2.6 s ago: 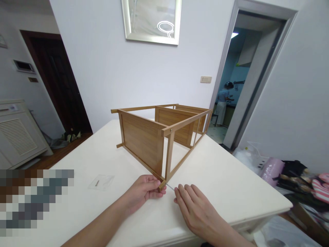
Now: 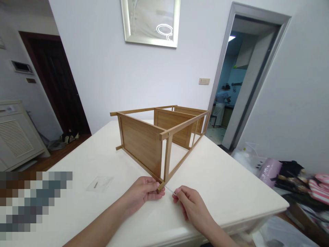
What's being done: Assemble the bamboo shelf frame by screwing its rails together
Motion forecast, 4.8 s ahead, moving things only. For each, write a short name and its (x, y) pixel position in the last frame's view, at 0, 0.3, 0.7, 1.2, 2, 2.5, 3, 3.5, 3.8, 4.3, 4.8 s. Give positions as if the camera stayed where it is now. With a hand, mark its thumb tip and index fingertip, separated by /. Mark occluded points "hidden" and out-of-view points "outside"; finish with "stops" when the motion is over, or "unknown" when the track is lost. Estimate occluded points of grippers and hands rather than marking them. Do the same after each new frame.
left hand: (162, 183)/(165, 186) (162, 182)/(164, 186) (162, 182)/(164, 186) (163, 182)/(164, 185) (162, 186)/(154, 183) (165, 191)/(158, 186) (164, 192)/(158, 186) (159, 188)/(160, 187) (157, 191)/(162, 193) (155, 197)/(159, 200) (158, 199)/(161, 203)
right hand: (175, 187)/(175, 200) (175, 187)/(176, 200) (175, 187)/(174, 200) (175, 188)/(174, 199) (175, 192)/(176, 199) (176, 195)/(178, 199) (179, 197)/(181, 200) (177, 193)/(181, 199) (178, 192)/(181, 198) (178, 191)/(182, 197) (178, 188)/(182, 196)

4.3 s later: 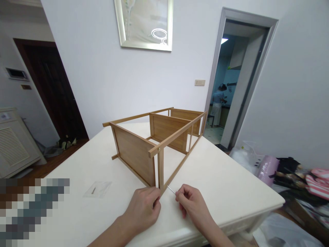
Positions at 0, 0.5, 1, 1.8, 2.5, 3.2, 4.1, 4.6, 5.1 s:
silver hex key: (173, 191) (174, 191) (173, 190) (172, 190) (172, 191) (175, 193) (180, 182) (166, 149) (159, 152)
left hand: (154, 200)/(157, 203) (157, 202)/(159, 206) (157, 201)/(159, 205) (157, 200)/(159, 204) (161, 191)/(159, 195) (164, 160)/(160, 144) (161, 153)/(163, 145) (157, 151)/(157, 142) (154, 151)/(155, 142)
right hand: (176, 192)/(180, 198) (176, 190)/(180, 197) (175, 191)/(180, 198) (175, 191)/(179, 198) (175, 192)/(180, 199) (178, 194)/(182, 199) (180, 183)/(187, 192) (172, 154)/(175, 155) (166, 157)/(168, 153)

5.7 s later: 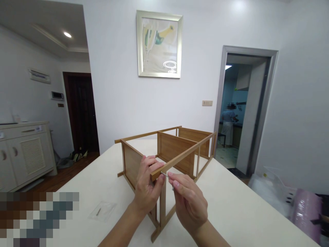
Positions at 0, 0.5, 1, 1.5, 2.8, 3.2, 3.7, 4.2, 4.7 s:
left hand: (163, 173)/(164, 165) (162, 173)/(164, 164) (156, 180)/(156, 160) (157, 182)/(153, 162) (156, 176)/(154, 167) (156, 177)/(156, 167) stops
right hand: (175, 186)/(172, 184) (174, 190)/(169, 186) (175, 193)/(171, 184) (172, 188)/(168, 186) (177, 185)/(173, 178) (177, 184)/(170, 176) (177, 180)/(172, 175) (174, 182)/(171, 183) (171, 179)/(165, 190)

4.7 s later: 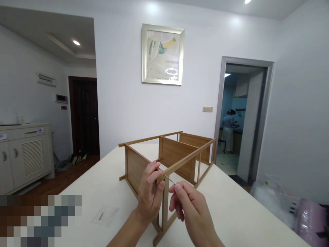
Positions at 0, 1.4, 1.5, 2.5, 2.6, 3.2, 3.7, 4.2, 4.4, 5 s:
silver hex key: (171, 181) (171, 180) (170, 180) (171, 180) (171, 181) (170, 181) (178, 173) (171, 176) (171, 176) (176, 172)
right hand: (176, 182)/(170, 194) (181, 194)/(173, 184) (181, 193)/(171, 185) (176, 189)/(173, 188) (177, 189)/(173, 186) (178, 189)/(173, 187) (186, 182)/(184, 178) (174, 179)/(169, 178) stops

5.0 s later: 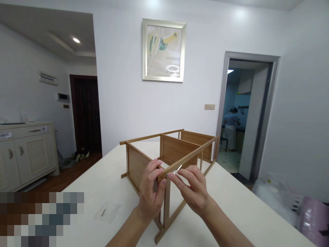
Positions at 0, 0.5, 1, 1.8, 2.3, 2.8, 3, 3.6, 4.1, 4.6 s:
silver hex key: (177, 170) (177, 168) (171, 174) (170, 174) (175, 194) (170, 202) (168, 206) (163, 215) stops
left hand: (162, 179)/(164, 171) (162, 179)/(163, 171) (162, 179)/(163, 171) (162, 179)/(164, 171) (156, 191)/(153, 178) (163, 236)/(159, 232) (162, 232)/(159, 237) (157, 214)/(157, 221) (157, 214)/(156, 217) (158, 215)/(154, 220)
right hand: (177, 178)/(169, 174) (176, 178)/(168, 174) (173, 176)/(170, 171) (175, 176)/(170, 174) (180, 196)/(175, 194) (171, 227)/(168, 229) (170, 223)/(168, 225) (169, 216)/(164, 214) (169, 216)/(163, 215) (169, 217)/(161, 214)

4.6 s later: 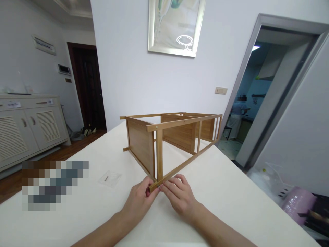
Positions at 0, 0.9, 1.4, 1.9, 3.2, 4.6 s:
bamboo shelf frame: (169, 139) (169, 138) (169, 139) (169, 141) (182, 144) (177, 143)
silver hex key: (160, 188) (163, 187) (160, 190) (161, 189) hidden (184, 175)
left hand: (156, 186)/(152, 190) (156, 187)/(153, 191) (155, 187)/(151, 191) (148, 186)/(148, 189) (140, 180)/(145, 180) (175, 173)/(175, 175)
right hand: (166, 190)/(159, 187) (166, 188)/(163, 184) (163, 190)/(161, 189) (165, 189)/(164, 192) (192, 170)/(192, 175) (188, 177)/(184, 178)

